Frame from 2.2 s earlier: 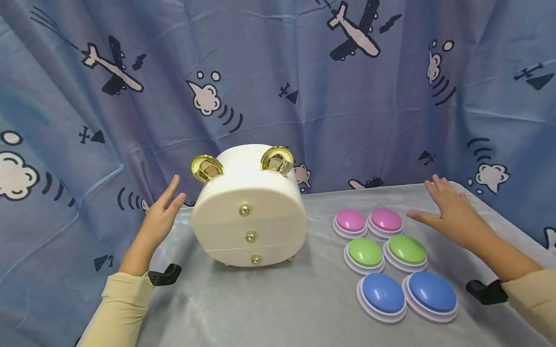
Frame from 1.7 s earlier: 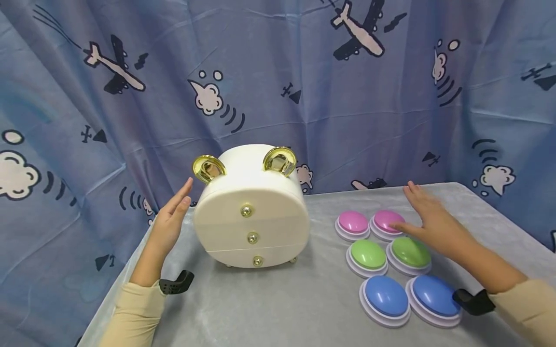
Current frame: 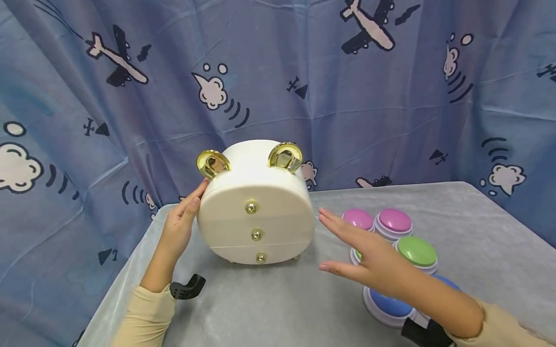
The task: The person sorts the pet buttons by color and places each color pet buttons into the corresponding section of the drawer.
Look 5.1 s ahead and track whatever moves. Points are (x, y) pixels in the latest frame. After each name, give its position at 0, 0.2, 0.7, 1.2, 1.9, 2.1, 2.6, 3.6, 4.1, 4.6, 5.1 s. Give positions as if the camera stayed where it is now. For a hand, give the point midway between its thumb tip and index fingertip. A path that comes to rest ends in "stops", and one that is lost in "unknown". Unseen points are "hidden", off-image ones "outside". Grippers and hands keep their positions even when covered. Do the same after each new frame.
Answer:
white top drawer with gold knob: (252, 201) (252, 201) (252, 201) (252, 201) (252, 201) (252, 201) (252, 202) (252, 208) (252, 218) (253, 228) (253, 235)
right hand: (327, 238) (317, 238) (287, 244) (273, 232) (268, 213) (266, 211) (259, 205) (257, 220) (252, 238) (255, 254) (255, 264)

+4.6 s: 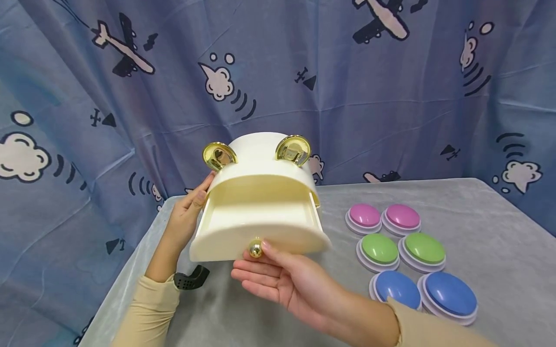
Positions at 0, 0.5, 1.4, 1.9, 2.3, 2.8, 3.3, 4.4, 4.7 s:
right hand: (261, 249) (262, 259) (262, 261) (261, 282) unknown

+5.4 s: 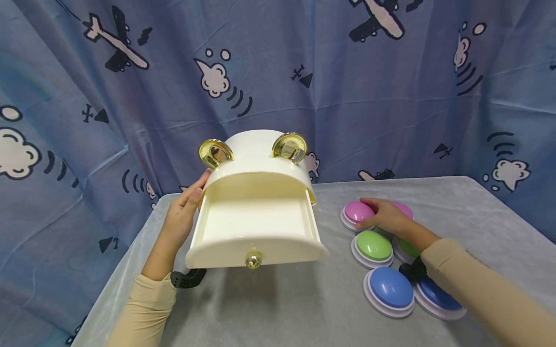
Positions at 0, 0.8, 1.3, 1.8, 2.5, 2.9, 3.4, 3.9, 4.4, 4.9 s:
pink pet button: (358, 215) (357, 214) (351, 217) (351, 217) (350, 196) (343, 184) (317, 176) (261, 191) (239, 205) (235, 216)
right hand: (365, 211) (369, 207) (361, 209) (359, 214) (357, 194) (352, 182) (327, 173) (274, 188) (249, 200) (245, 211)

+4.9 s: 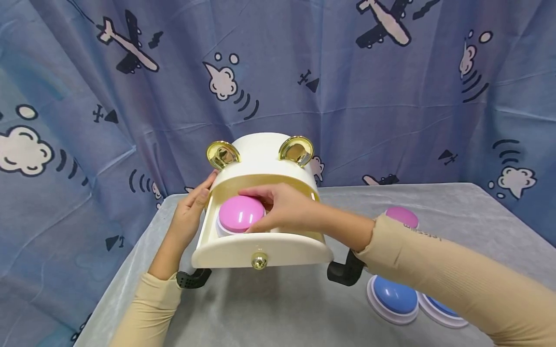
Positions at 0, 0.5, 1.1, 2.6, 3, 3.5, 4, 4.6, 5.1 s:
pink pet button: (400, 218) (400, 218) (400, 218) (400, 218) (400, 218) (400, 218) (400, 218) (396, 229) (399, 224)
right hand: (252, 212) (248, 217) (292, 193) (421, 188) (423, 202) (416, 211) unknown

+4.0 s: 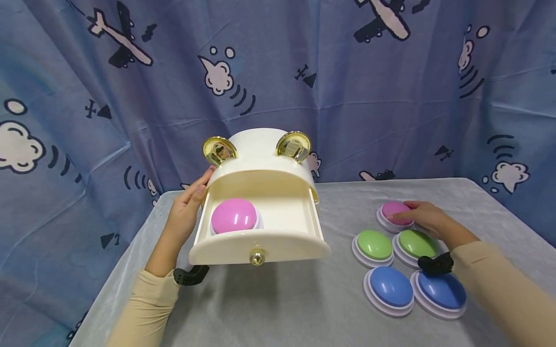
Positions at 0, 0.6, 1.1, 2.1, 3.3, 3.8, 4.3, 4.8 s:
pink pet button: (395, 215) (398, 222) (398, 219) (376, 187) (305, 202) (287, 204) (281, 209) (282, 210)

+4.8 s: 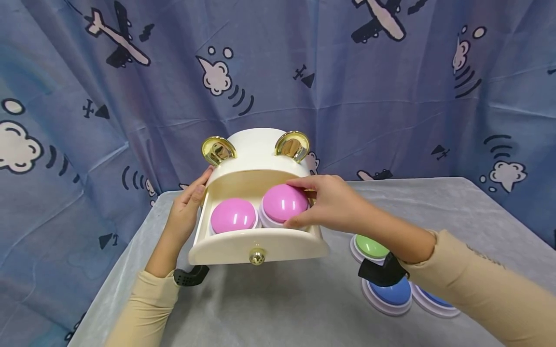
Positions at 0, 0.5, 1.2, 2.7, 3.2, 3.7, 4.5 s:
white top drawer with gold knob: (259, 224) (259, 224) (259, 224) (255, 226) (255, 222) (255, 210) (255, 199)
right hand: (294, 205) (296, 205) (313, 203) (255, 267) (254, 253) (253, 235) (257, 215)

